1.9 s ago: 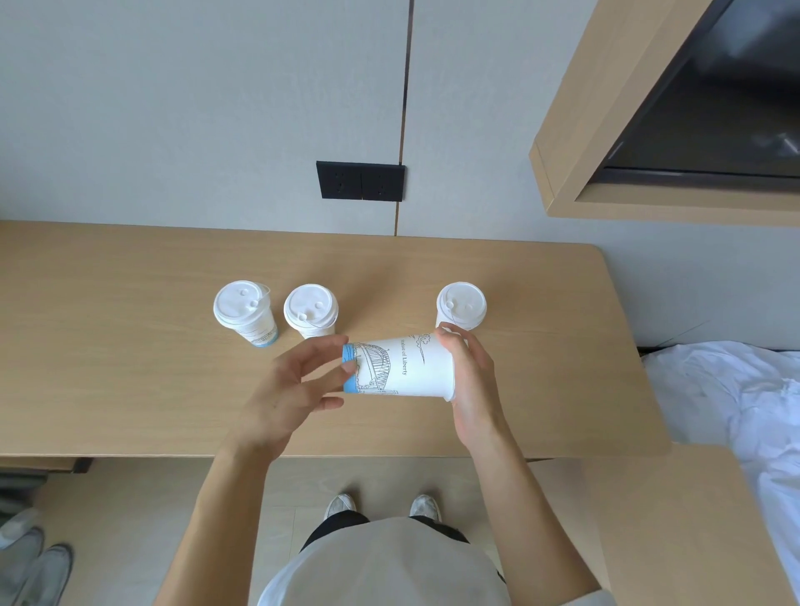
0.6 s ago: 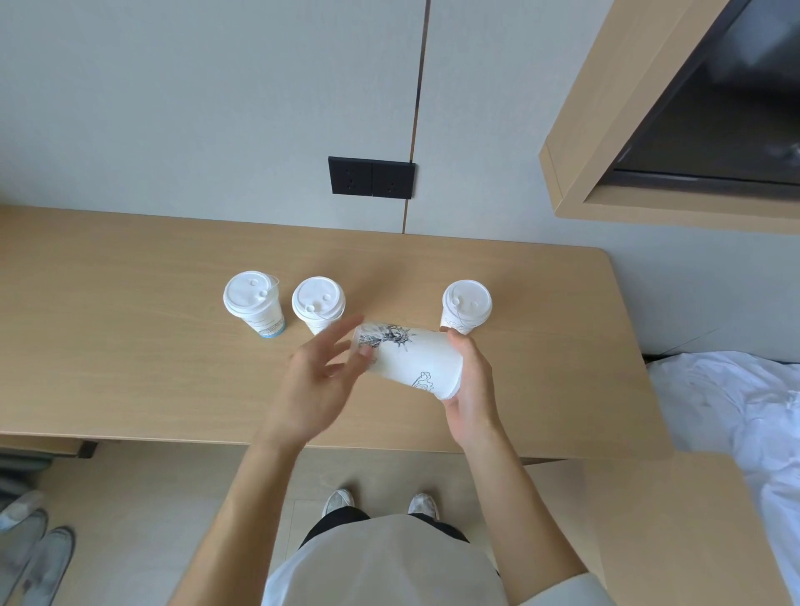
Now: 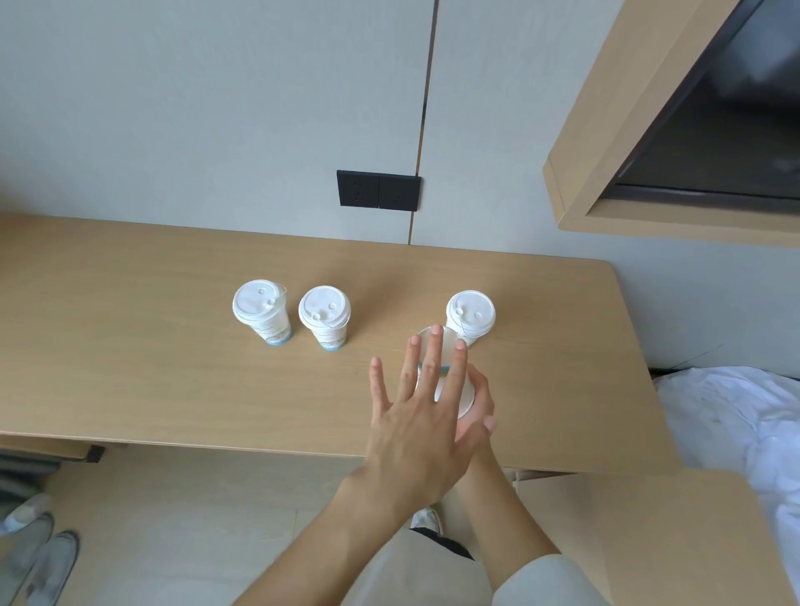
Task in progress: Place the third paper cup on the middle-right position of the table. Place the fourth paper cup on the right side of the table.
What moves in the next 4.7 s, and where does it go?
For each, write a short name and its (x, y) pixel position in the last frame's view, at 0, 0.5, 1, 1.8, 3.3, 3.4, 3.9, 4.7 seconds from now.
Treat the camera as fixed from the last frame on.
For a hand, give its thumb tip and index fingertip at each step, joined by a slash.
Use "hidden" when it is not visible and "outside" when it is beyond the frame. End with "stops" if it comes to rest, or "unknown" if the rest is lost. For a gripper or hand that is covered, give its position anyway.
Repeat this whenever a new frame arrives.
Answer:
white lidded paper cup: (416, 344) (420, 327) (392, 311) (380, 312) (387, 316) stops
white lidded paper cup: (470, 316) (470, 316) (470, 316) (470, 316) (479, 373) (480, 377) (491, 378) (491, 378)
left hand: (489, 421)/(455, 355) (418, 388)/(397, 328) (393, 375)/(382, 327) (380, 369)/(371, 331) (477, 431)/(455, 375) (479, 436)/(457, 379) (461, 357)/(443, 342) (460, 340)/(433, 337)

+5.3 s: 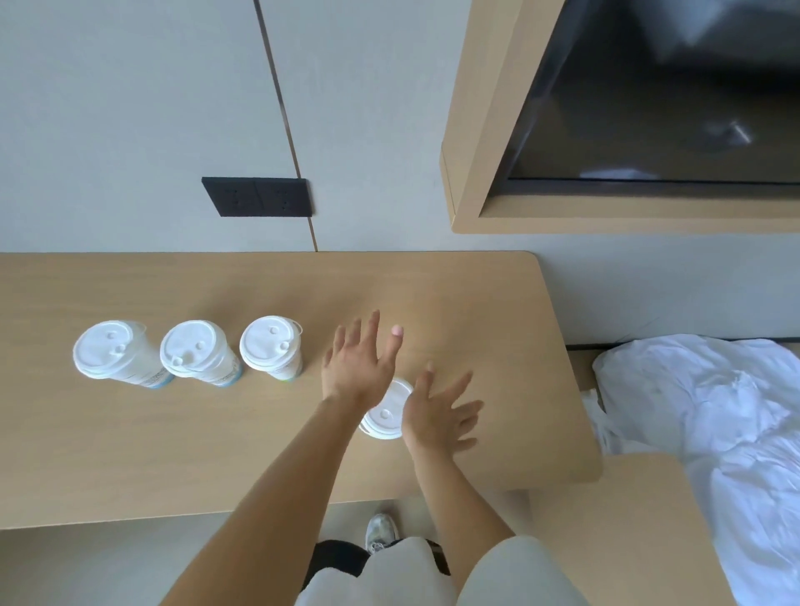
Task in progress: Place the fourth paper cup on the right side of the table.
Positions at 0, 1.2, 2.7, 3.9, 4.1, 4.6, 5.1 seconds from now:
white lidded paper cup: (386, 410) (386, 410) (370, 409) (315, 449) (292, 451) (247, 443) (228, 435)
left hand: (398, 329)/(373, 312) (363, 346)/(359, 344) (356, 470)/(362, 419) (246, 423)/(279, 439) (225, 445)/(256, 424) (194, 421)/(221, 418) (159, 416)/(193, 390)
right hand: (430, 369)/(467, 375) (416, 350)/(450, 352) (354, 416)/(356, 375) (364, 398)/(354, 378) (343, 406)/(343, 375) (297, 397)/(316, 356) (278, 393)/(293, 360)

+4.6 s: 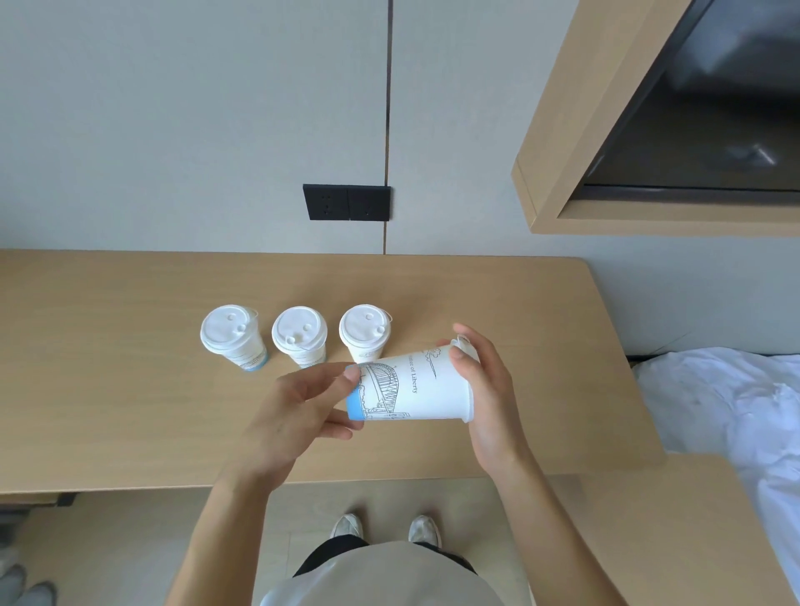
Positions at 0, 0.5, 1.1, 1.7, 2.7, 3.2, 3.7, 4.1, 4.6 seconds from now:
white lidded paper cup: (412, 385) (398, 378) (377, 373) (371, 375) (412, 375) (448, 363) (474, 354) (431, 324) (419, 324)
left hand: (360, 370)/(371, 372) (336, 364)/(345, 350) (318, 359)/(328, 344) (316, 357)/(322, 347) (365, 378)/(358, 347) (536, 438)/(486, 358) (483, 404)/(446, 335) (466, 396)/(428, 340) (451, 387)/(417, 340)
right hand: (448, 350)/(448, 324) (433, 347)/(430, 326) (413, 351)/(414, 325) (406, 347)/(409, 323) (452, 347)/(445, 329) unknown

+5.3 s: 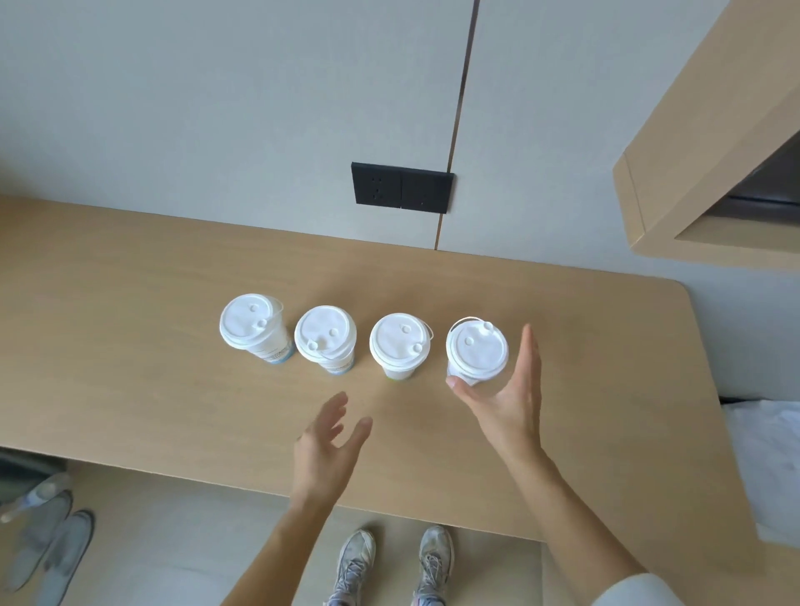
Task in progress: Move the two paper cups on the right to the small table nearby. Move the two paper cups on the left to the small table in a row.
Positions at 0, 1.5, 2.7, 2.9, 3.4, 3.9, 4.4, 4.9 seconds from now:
white lidded paper cup: (400, 345) (702, 536) outside outside stops
white lidded paper cup: (475, 352) outside outside outside outside stops
left hand: (367, 422)/(349, 397) (692, 582)/(684, 517) outside outside outside outside (459, 565)/(453, 465) (242, 427)/(208, 367)
right hand: (450, 379)/(526, 330) (702, 599)/outside outside outside outside outside (494, 587)/(601, 578) (285, 431)/(369, 377)

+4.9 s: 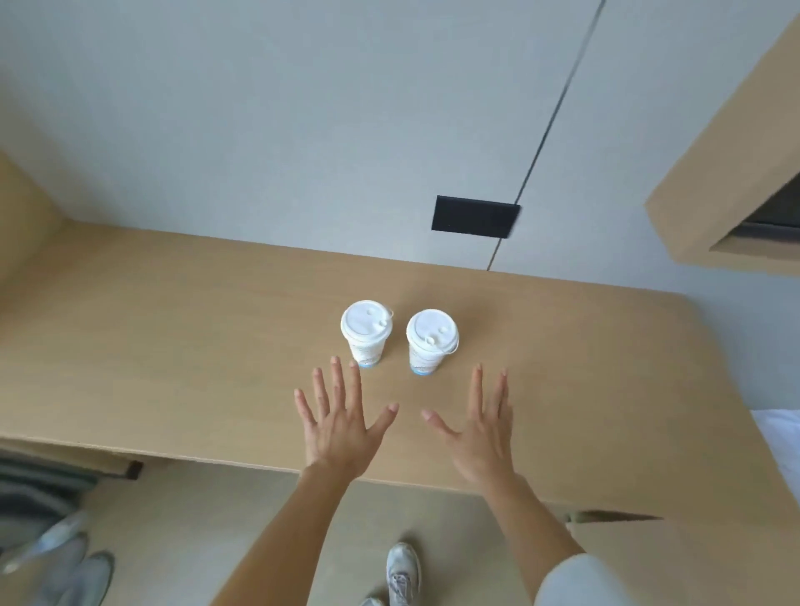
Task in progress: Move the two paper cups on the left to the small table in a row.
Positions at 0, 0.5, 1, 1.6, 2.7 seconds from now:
white lidded paper cup: (366, 331) (366, 331) (379, 326) (581, 387) outside
white lidded paper cup: (431, 340) (431, 340) (445, 335) (681, 462) outside
left hand: (393, 403)/(346, 359) (389, 352)/(336, 332) (401, 350)/(374, 321) (589, 427)/(573, 371) outside
right hand: (423, 409)/(483, 364) (400, 357)/(438, 335) (416, 345)/(444, 332) (622, 450)/(679, 457) outside

